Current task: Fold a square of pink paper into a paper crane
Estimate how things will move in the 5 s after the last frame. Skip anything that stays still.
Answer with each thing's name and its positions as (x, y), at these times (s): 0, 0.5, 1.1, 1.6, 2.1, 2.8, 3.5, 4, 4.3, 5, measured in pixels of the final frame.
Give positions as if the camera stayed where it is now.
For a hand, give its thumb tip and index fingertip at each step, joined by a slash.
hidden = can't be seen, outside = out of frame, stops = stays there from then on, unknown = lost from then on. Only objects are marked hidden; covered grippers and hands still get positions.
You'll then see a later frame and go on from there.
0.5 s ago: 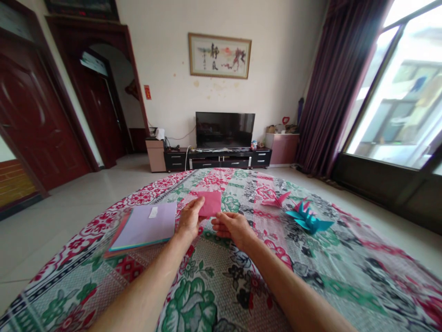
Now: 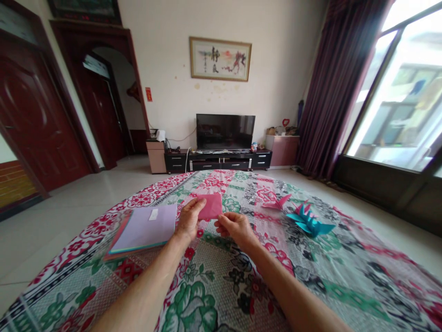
folded pink paper square: (210, 207) (212, 218) (210, 216) (225, 200) (220, 210) (208, 206) (213, 205) (212, 206) (212, 208) (219, 218)
left hand: (207, 200)/(206, 201) (212, 208)/(211, 209) (213, 208)/(210, 209) (218, 204)/(220, 204) (218, 207)/(219, 210) (208, 205)/(206, 208) (213, 203)/(212, 207) (214, 203)/(212, 209) (213, 205)/(210, 210) (220, 214)/(219, 218)
right hand: (218, 214)/(217, 221) (227, 223)/(216, 205) (217, 222)/(213, 221) (228, 206)/(229, 208) (225, 210)/(223, 212) (217, 218)/(218, 216) (220, 219)/(220, 220) (218, 222)/(221, 221) (220, 217)/(215, 224) (229, 213)/(228, 214)

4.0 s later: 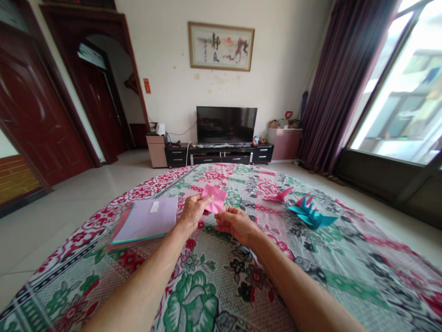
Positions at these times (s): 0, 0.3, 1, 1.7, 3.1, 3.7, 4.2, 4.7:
folded pink paper square: (213, 198) (213, 200) (220, 210) (226, 217) (230, 224) (226, 222) (229, 209) (231, 206)
left hand: (215, 195)/(212, 201) (214, 198)/(211, 202) (221, 206)/(220, 210) (223, 209)/(221, 216) (226, 235)/(225, 220) (226, 234)/(222, 206) (221, 213)/(221, 216) (212, 209)/(218, 201)
right hand: (219, 214)/(222, 213) (221, 209)/(216, 216) (230, 205)/(229, 206) (229, 202)/(226, 206) (234, 235)/(237, 217) (236, 221)/(233, 217) (231, 214)/(232, 211) (231, 213)/(233, 209)

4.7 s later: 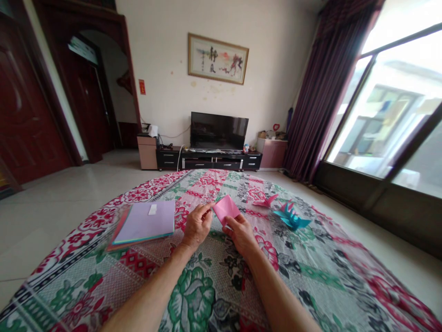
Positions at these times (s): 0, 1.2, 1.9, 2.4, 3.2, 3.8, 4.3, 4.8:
left hand: (210, 211)/(215, 205) (216, 214)/(218, 215) (214, 221)/(226, 207) (215, 219)/(225, 203) (224, 225)/(225, 229) (220, 221)/(222, 222) (217, 220)/(219, 213) (220, 215)/(221, 217)

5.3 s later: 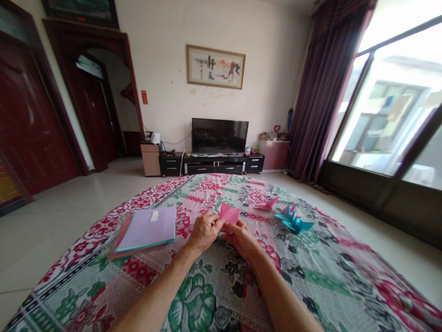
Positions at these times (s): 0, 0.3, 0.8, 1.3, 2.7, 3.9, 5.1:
folded pink paper square: (229, 215) (229, 214) (229, 215) (231, 215) (231, 216) (222, 223) (229, 219)
left hand: (221, 220)/(222, 226) (222, 220)/(224, 216) (222, 221)/(223, 211) (224, 221)/(227, 214) (221, 221)/(223, 206) (214, 213)/(217, 217) (221, 221)/(221, 224)
right hand: (225, 222)/(223, 217) (224, 223)/(224, 219) (225, 222)/(224, 219) (225, 223)/(225, 224) (224, 225)/(222, 220) (224, 223)/(223, 210) (232, 216)/(232, 205)

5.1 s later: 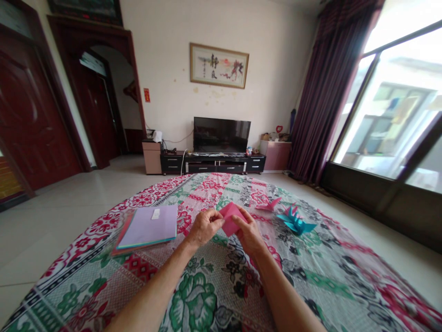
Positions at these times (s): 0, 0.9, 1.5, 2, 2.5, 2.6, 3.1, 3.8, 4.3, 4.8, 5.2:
folded pink paper square: (231, 219) (226, 224) (226, 227) (227, 230) (227, 228) (227, 228) (228, 228) (228, 230) (225, 233) (219, 219) (220, 221)
left hand: (223, 220)/(223, 223) (226, 220)/(224, 221) (224, 219)/(224, 220) (224, 219)/(226, 221) (225, 222)/(225, 210) (225, 222)/(224, 209) (223, 222)/(223, 210) (222, 230)/(225, 214) (225, 226)/(227, 216) (217, 214)/(215, 206) (218, 217)/(220, 213)
right hand: (234, 215)/(234, 205) (228, 220)/(227, 212) (229, 217)/(224, 216) (229, 216)/(226, 218) (232, 215)/(230, 218) (231, 215)/(230, 217) (230, 215)/(229, 217) (231, 216)/(231, 219) (229, 218)/(227, 221) (236, 213)/(229, 216) (227, 220)/(226, 217)

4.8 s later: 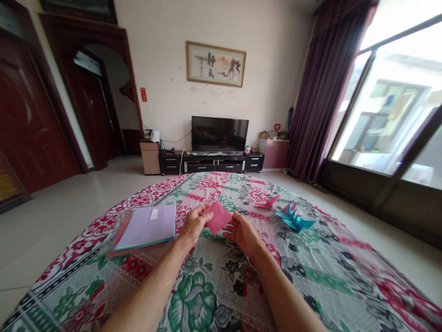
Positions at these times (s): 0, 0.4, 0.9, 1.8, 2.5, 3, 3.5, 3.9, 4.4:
left hand: (215, 213)/(213, 205) (217, 216)/(219, 211) (212, 211)/(213, 215) (216, 212)/(215, 216) (217, 217)/(218, 217) (219, 218)/(217, 220) (220, 218)/(220, 219) (223, 219)/(225, 219) (219, 214)/(220, 212)
right hand: (234, 212)/(227, 215) (225, 219)/(224, 216) (227, 216)/(227, 214) (226, 217)/(227, 213) (227, 216)/(225, 216) (226, 217)/(227, 218) (228, 219)/(224, 212) (226, 220)/(221, 210) (231, 216)/(228, 210)

